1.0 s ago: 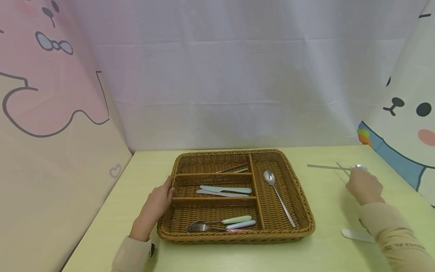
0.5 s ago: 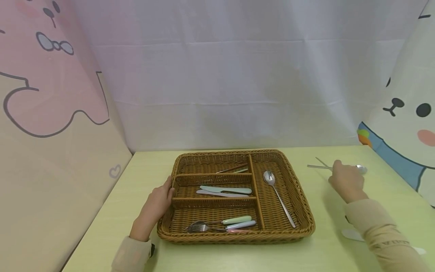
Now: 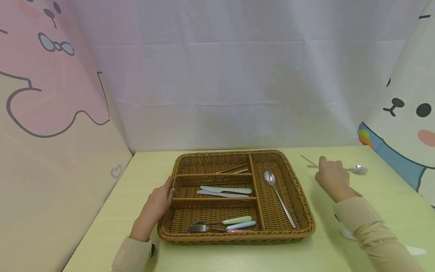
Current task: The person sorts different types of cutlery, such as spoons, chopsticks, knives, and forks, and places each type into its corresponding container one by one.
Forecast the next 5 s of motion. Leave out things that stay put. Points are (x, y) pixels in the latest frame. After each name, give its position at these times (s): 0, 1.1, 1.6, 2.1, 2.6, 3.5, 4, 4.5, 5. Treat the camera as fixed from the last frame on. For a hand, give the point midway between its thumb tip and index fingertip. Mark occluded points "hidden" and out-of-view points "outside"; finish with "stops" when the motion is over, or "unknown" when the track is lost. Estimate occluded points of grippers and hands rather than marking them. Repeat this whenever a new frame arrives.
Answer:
metal chopstick with brown end: (331, 175) (291, 160) (274, 160) (258, 161) (248, 162) (229, 168) (226, 169) stops
right hand: (322, 172) (284, 159) (265, 157) (250, 161) (242, 166) (232, 180) (227, 178) (225, 176) (225, 175)

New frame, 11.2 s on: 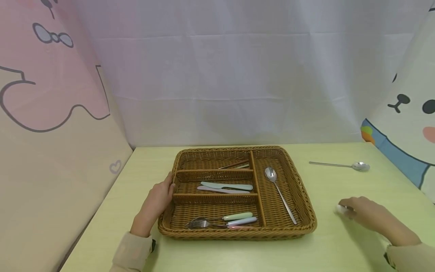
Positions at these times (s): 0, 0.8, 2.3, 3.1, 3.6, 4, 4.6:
white plastic knife: (370, 224) (352, 208) (300, 162) (264, 160) (244, 165) (230, 173) (224, 180)
right hand: (340, 212) (327, 188) (301, 135) (275, 140) (253, 155) (240, 169) (236, 184)

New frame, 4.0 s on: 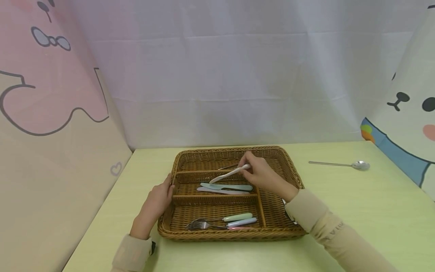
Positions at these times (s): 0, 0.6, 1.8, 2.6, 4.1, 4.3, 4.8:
white plastic knife: (230, 174) (224, 181) (222, 189) stops
right hand: (239, 169) (236, 184) (236, 187) (257, 165) (321, 163) (326, 164) (328, 165)

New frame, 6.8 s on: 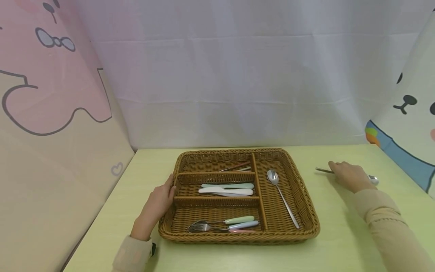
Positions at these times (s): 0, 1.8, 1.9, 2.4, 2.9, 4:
long metal spoon: (347, 175) (292, 168) (289, 170) (278, 181) (276, 189) hidden
right hand: (334, 174) (285, 172) (282, 174) (274, 188) (270, 198) unknown

